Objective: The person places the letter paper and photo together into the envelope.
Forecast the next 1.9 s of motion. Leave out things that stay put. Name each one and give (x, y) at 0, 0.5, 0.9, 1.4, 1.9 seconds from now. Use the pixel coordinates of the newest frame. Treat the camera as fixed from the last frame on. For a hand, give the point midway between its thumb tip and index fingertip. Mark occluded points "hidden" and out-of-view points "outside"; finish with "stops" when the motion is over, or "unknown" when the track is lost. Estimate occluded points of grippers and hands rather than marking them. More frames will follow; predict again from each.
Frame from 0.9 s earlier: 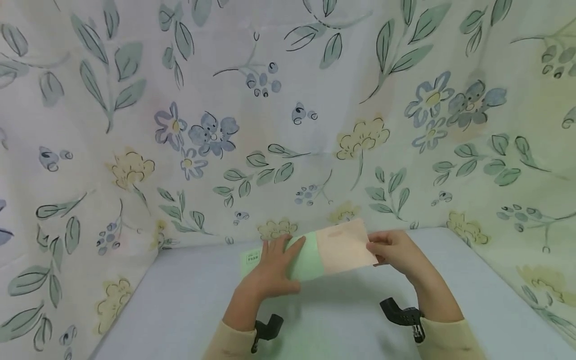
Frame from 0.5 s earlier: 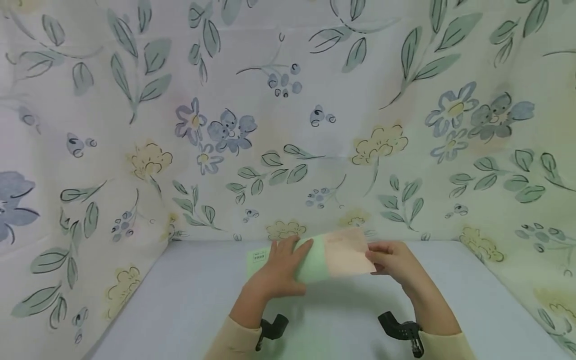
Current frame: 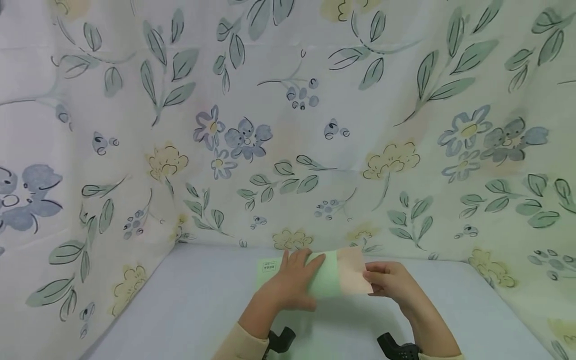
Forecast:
right hand: (363, 272) (357, 278) (352, 274) (345, 285) unknown

